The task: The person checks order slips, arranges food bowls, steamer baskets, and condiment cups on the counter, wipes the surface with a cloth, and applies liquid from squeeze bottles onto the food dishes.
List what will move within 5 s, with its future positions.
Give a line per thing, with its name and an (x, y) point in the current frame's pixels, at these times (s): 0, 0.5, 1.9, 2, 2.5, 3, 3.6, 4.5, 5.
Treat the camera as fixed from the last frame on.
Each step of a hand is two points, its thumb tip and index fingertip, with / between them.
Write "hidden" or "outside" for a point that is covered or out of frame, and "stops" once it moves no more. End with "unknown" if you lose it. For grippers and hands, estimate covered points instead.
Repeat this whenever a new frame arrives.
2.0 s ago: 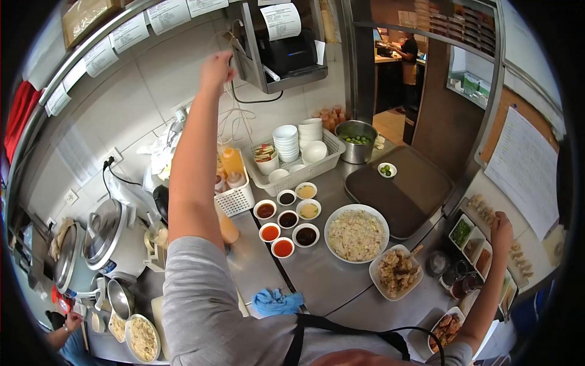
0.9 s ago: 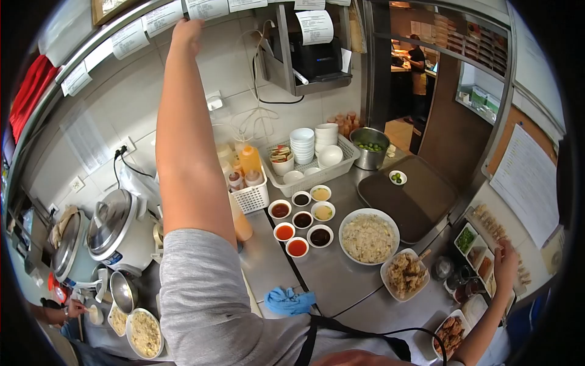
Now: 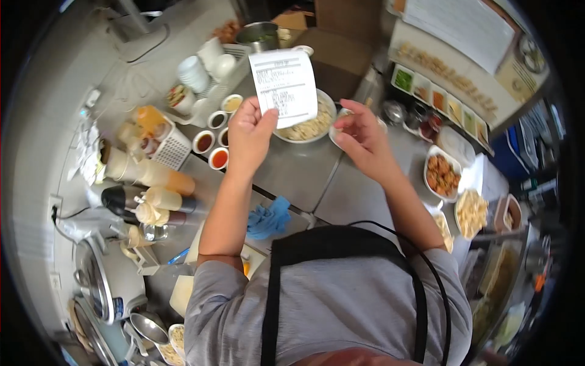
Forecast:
white printed order slip: (284, 87) (343, 193) (198, 218) (194, 223) (176, 211) (175, 215) (177, 210) (177, 213) (180, 214)
square white bowl of pale crackers: (441, 231) (440, 237) (324, 175) stops
small white sauce dish: (199, 107) (199, 107) (199, 107) (199, 107) (200, 109) (192, 102) (238, 81) (263, 97) (263, 97)
small white sauce dish: (214, 91) (214, 91) (214, 91) (214, 91) hidden hidden (225, 74) (249, 87) (249, 87)
squeeze bottle of brown sauce: (161, 131) (161, 131) (161, 131) (161, 131) (161, 131) (161, 131) (161, 131) (160, 132) (222, 62)
left hand: (273, 108)/(273, 101) (328, 189)/(331, 184) (204, 230)/(201, 226) (201, 234)/(199, 230) (194, 237)/(190, 231) (193, 237)/(190, 234) (193, 233)/(189, 228) (197, 235)/(193, 234) (196, 238)/(192, 231)
right hand: (338, 138)/(344, 103) (449, 219)/(450, 212) (337, 154)/(336, 151) (273, 112)/(276, 109) (208, 102)/(207, 101) (197, 101)/(196, 101) (234, 71)/(235, 68) (160, 142)/(157, 123) (216, 53)/(222, 35)

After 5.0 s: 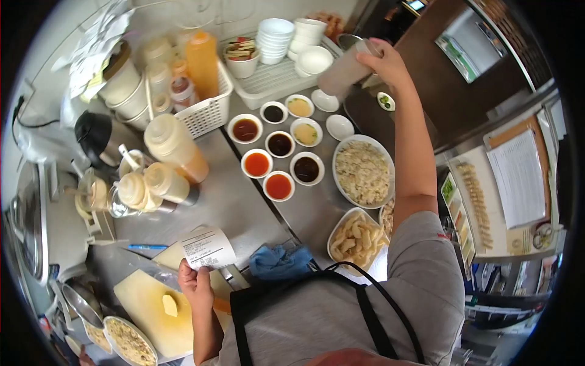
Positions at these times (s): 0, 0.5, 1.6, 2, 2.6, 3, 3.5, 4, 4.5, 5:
white printed order slip: (208, 248) (228, 240) (227, 234) (227, 235) (219, 234) (218, 237) (229, 224) (226, 221) (223, 224) (218, 227)
squeeze bottle of brown sauce: (347, 69) (372, 100) (379, 119) (367, 106) (361, 97) (353, 93) (231, 49) (227, 49) (364, 99) (347, 86)
left hand: (204, 268)/(202, 258) (221, 258)/(221, 251) (221, 255)/(221, 248) (221, 254)/(220, 247) (214, 253)/(213, 246) (212, 256)/(211, 248) (224, 238)/(221, 228) (223, 238)/(221, 229) (217, 238)/(215, 230) (215, 240)/(213, 232)
right hand: (358, 57)/(370, 42) (364, 109)/(381, 92) (380, 118)/(374, 112) (373, 116)/(366, 96) (360, 94)/(358, 90) (360, 109)/(363, 87) (215, 71)/(224, 44) (215, 62)/(239, 32) (362, 99)/(357, 88) (343, 99)/(348, 76)

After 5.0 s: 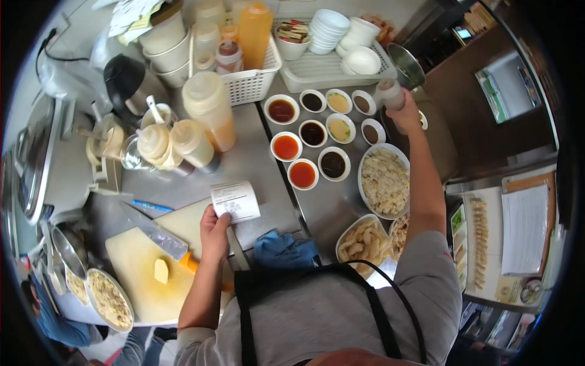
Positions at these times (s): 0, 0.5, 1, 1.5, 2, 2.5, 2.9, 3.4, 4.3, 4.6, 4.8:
white printed order slip: (235, 201) (241, 189) (242, 189) (244, 189) (245, 193) (244, 193) (246, 194) (248, 196) (257, 176) hidden hidden
squeeze bottle of brown sauce: (390, 94) (260, 47) hidden hidden hidden hidden hidden hidden hidden (265, 54) (265, 54)
left hand: (229, 214)/(228, 205) (236, 199)/(234, 191) (235, 201)/(225, 180) (243, 217)/(237, 192) (242, 217)/(236, 192) unknown
right hand: (384, 105)/(394, 85) (250, 60)/(286, 25) (259, 197)/(261, 182) (251, 208)/(246, 203) (256, 208)/(252, 204) (256, 210)/(252, 206) (268, 210)/(263, 206) (281, 207)/(276, 201) (274, 243)/(268, 227) (307, 259)/(303, 241) (331, 258)/(331, 238)

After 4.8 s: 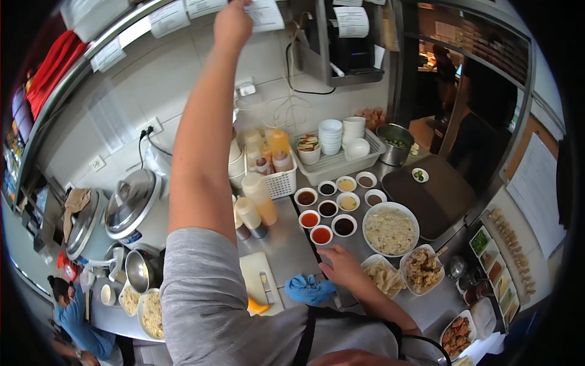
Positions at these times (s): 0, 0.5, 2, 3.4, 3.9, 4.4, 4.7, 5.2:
white printed order slip: (263, 15) (260, 0) hidden hidden hidden hidden hidden hidden
white printed order slip: (351, 21) (351, 21) hidden (346, 14) (355, 21) (354, 17) (351, 15) (363, 23)
left hand: (239, 9)/(247, 2) outside (297, 181)/(302, 181) (342, 28)/(337, 23) (348, 26)/(344, 26) (342, 29)/(337, 23) (342, 25)/(338, 23) (355, 42)/(351, 42)
right hand: (322, 265)/(321, 252) (320, 270)/(317, 258) (322, 302)/(323, 298) (369, 278)/(365, 273) (372, 271)/(369, 266) (380, 287)/(378, 281) (378, 281)/(376, 275) (385, 285)/(382, 279)

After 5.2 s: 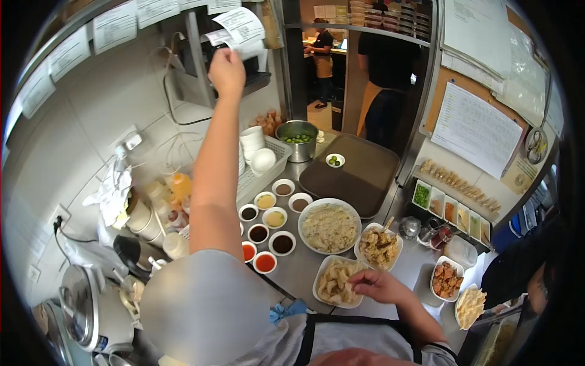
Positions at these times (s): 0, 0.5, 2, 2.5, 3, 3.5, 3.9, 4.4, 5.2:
white printed order slip: (241, 27) (254, 272) hidden hidden hidden hidden hidden hidden hidden
white printed order slip: (225, 39) (261, 276) (39, 86) hidden hidden hidden hidden hidden hidden
left hand: (234, 51)/(230, 52) (238, 283)/(238, 283) unknown
right hand: (356, 289)/(350, 284) (277, 276)/(268, 260) (40, 98)/(40, 79) (35, 284)/(34, 278) unknown

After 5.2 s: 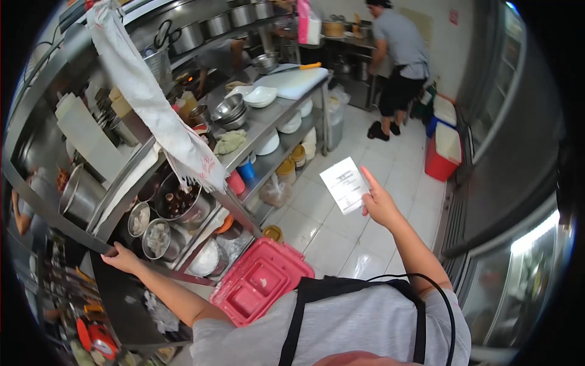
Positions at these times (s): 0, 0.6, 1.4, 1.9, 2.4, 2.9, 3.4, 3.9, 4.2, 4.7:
white printed order slip: (346, 185) outside hidden hidden hidden hidden hidden hidden hidden hidden
left hand: (114, 241)/(102, 252) (116, 261)/(104, 264) (365, 344)/(371, 345) outside outside outside unknown
right hand: (369, 198)/(363, 170) (252, 1)/outside (220, 25)/(218, 22) (274, 215)/(278, 209) (201, 345)/(202, 338) outside outside unknown

